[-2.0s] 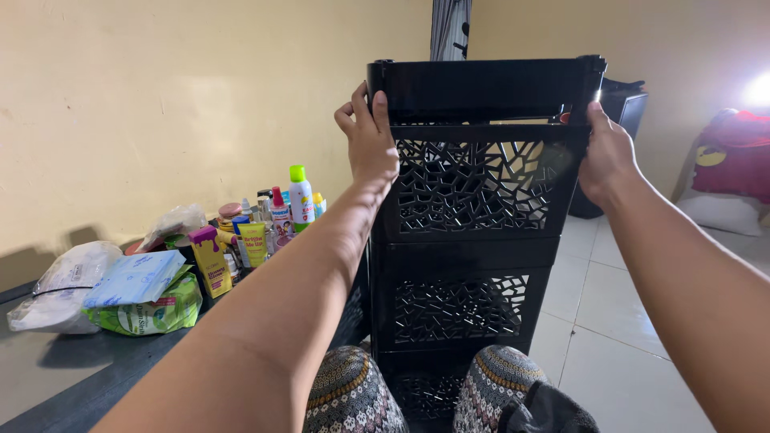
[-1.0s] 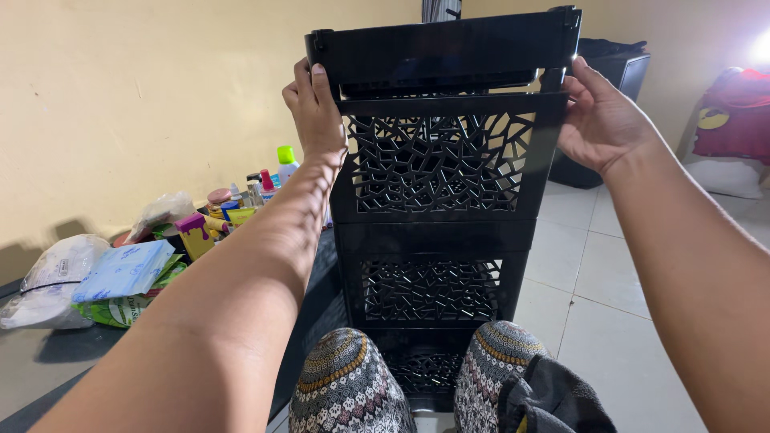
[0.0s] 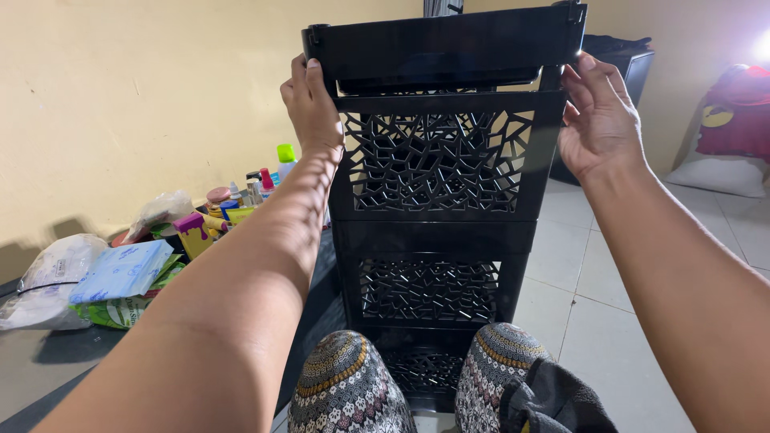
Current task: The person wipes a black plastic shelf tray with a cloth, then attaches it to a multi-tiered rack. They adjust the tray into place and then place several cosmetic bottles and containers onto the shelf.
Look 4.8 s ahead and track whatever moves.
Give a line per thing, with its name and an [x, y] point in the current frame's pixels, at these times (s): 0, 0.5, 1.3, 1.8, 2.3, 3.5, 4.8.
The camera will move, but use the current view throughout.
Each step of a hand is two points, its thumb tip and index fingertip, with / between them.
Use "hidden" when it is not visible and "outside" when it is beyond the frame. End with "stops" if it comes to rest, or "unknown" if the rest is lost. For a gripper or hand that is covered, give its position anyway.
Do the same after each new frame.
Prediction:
black plastic multi-tier rack: [433, 238] [430, 237] [422, 236] [420, 239] [416, 246] [424, 240] [478, 223]
black plastic shelf tray: [442, 48] [434, 46] [430, 63] [431, 67] [428, 72] [436, 71] [499, 67]
left hand: [309, 64]/[314, 54] [300, 56]/[307, 54] [338, 36]/[291, 40] [324, 40]/[289, 55] [314, 46]/[305, 53] [325, 42]/[317, 63] [434, 160]/[426, 134]
right hand: [584, 60]/[590, 65] [574, 61]/[584, 60] [586, 12]/[542, 71] [554, 11]/[528, 68] [562, 21]/[535, 17] [566, 19]/[538, 35] [522, 128]/[602, 90]

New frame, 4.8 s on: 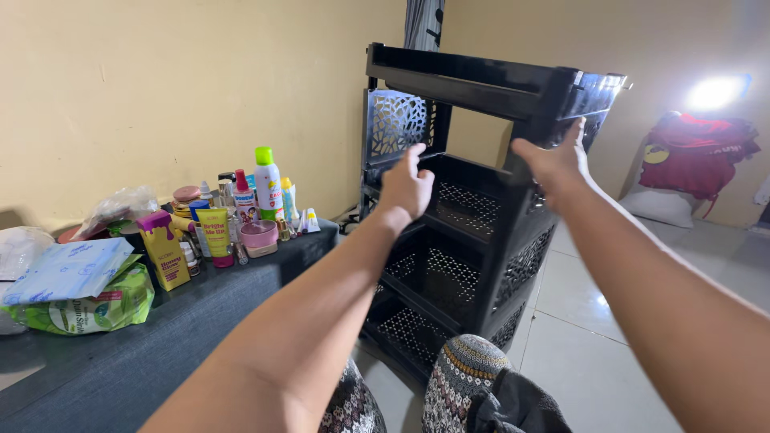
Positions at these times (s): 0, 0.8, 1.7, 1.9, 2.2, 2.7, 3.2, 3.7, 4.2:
black plastic multi-tier rack: [463, 235] [474, 249] [476, 254] [469, 253] [473, 251] [471, 254] [474, 259] [473, 255] [479, 258]
black plastic shelf tray: [493, 87] [523, 87] [553, 87] [537, 90] [539, 88] [540, 88] [540, 92] [542, 91] [553, 95]
left hand: [425, 170]/[419, 144] [386, 137]/[360, 98] [375, 90]/[379, 94] [382, 88]/[384, 95] [389, 90]/[391, 95] [389, 92]/[393, 97] [394, 91]/[397, 99] [394, 94]/[393, 97] [415, 120]/[374, 98]
right hand: [512, 147]/[586, 118] [611, 150]/[603, 138] [443, 39]/[445, 54] [400, 54]/[416, 54] [401, 59]/[412, 58] [398, 62]/[411, 57] [405, 65]/[420, 59] [404, 73]/[419, 66] [412, 73]/[430, 82]

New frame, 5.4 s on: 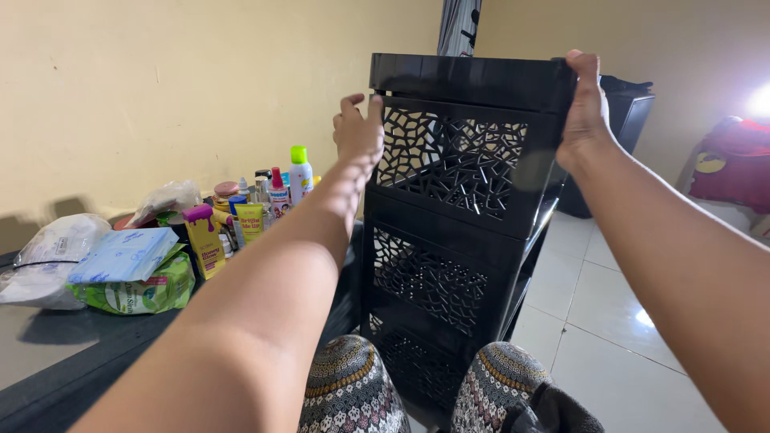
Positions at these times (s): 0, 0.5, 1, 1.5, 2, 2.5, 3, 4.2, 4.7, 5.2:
black plastic multi-tier rack: [445, 247] [458, 239] [454, 240] [452, 240] [452, 239] [454, 241] [470, 254] [482, 244] [474, 243] [458, 239]
black plastic shelf tray: [472, 81] [480, 88] [477, 91] [473, 90] [477, 90] [478, 91] [469, 88] [505, 96] [498, 112] hidden
left hand: [378, 99]/[359, 97] [381, 71]/[374, 82] [375, 85]/[377, 89] [369, 79]/[369, 93] [390, 57]/[375, 95] [386, 60]/[364, 101] [518, 162]/[449, 133] [456, 202]/[410, 139] [403, 192]/[378, 134] [387, 189]/[369, 146]
right hand: [572, 52]/[543, 57] [606, 58]/[585, 71] [606, 71]/[583, 80] [601, 67]/[573, 69] [604, 59]/[587, 80] [604, 58]/[591, 73] [586, 58]/[563, 108] [532, 159]/[544, 143] [560, 232]/[612, 216] [549, 224]/[559, 213]

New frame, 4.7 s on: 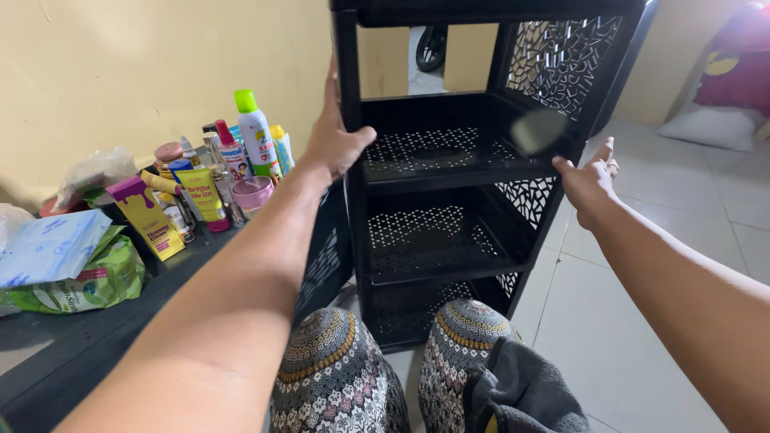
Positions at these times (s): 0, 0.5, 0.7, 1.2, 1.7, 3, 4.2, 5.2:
black plastic multi-tier rack: [457, 180] [440, 178] [437, 182] [426, 186] [428, 182] [450, 181] [449, 160] [435, 162]
left hand: [370, 128]/[330, 53] [352, 125]/[323, 71] [351, 152]/[317, 103] [330, 158]/[310, 125] [338, 158]/[323, 135] [316, 193]/[301, 174] [369, 168]/[355, 150] [359, 175]/[342, 158]
right hand: [555, 160]/[615, 135] [542, 151]/[554, 137] [542, 151]/[553, 140] [533, 161]/[543, 162] [535, 154]/[542, 165] [553, 171]/[587, 158] [543, 145]/[559, 136] [531, 147]/[548, 137]

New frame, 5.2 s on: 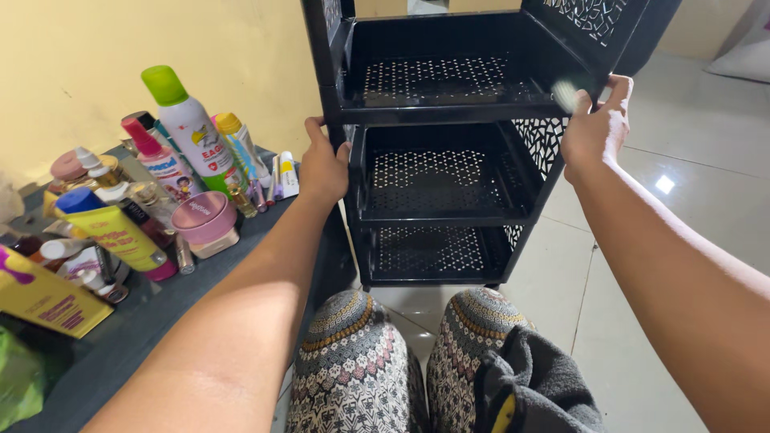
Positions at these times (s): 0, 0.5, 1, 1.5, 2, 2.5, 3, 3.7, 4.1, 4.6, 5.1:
black plastic multi-tier rack: [448, 123] [439, 129] [439, 129] [439, 129] [439, 129] [439, 129] [439, 129] [439, 129] [451, 128] [451, 131] [448, 142]
round pink container: [203, 216] [203, 216] [203, 216] [203, 216] [203, 216] [189, 224] [171, 210] [329, 103] [432, 71] [439, 64] [418, 81]
left hand: [346, 146]/[322, 122] [302, 180]/[285, 164] [139, 201]/[136, 190] [104, 239]/[89, 215] [165, 246]/[139, 217] [212, 239]/[145, 208] [202, 231]/[130, 202] [342, 135]/[284, 80] [395, 84]/[384, 55] [403, 102]/[408, 100] [397, 110]/[401, 107]
right hand: [583, 98]/[608, 82] [558, 112]/[596, 97] [365, 126]/[377, 141] [236, 172]/[241, 169] [225, 197]/[224, 190] [219, 209]/[214, 201] [210, 189]/[210, 184] [360, 96]/[361, 88] [455, 62]/[455, 58] [462, 51]/[458, 49] [439, 68]/[438, 68]

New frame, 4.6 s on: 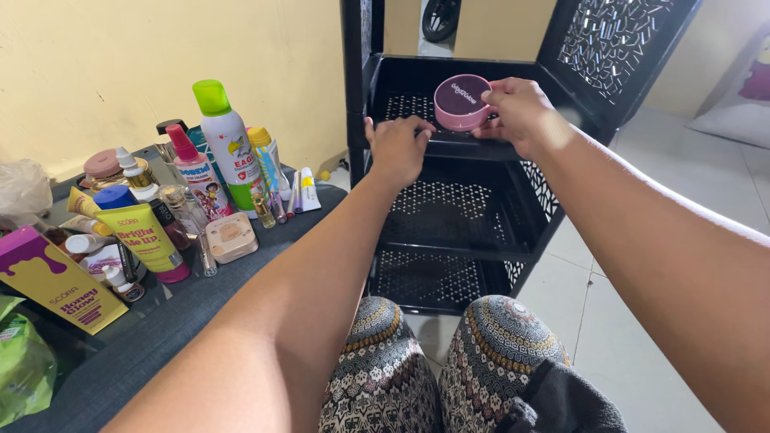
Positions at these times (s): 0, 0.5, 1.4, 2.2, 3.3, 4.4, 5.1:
black plastic multi-tier rack: [469, 162] [468, 172] [456, 183] stops
round pink container: [463, 102] [441, 116] [427, 132] [431, 132] [411, 129] [392, 133] [392, 133]
yellow tube with pink cap: [144, 241] [144, 241] [144, 241] [144, 241] [144, 241] [144, 241] [183, 222]
left hand: [428, 133]/[431, 132] [423, 140]/[427, 137] [411, 142]/[410, 136] [416, 141]/[412, 131] [412, 151]/[407, 131] [173, 208]/[153, 184] [147, 236]/[126, 214]
right hand: [485, 93]/[479, 91] [461, 106]/[459, 106] [452, 132]/[447, 127] [468, 135]/[455, 125] [439, 138]/[432, 129] [307, 150]/[297, 145] [175, 239]/[179, 225]

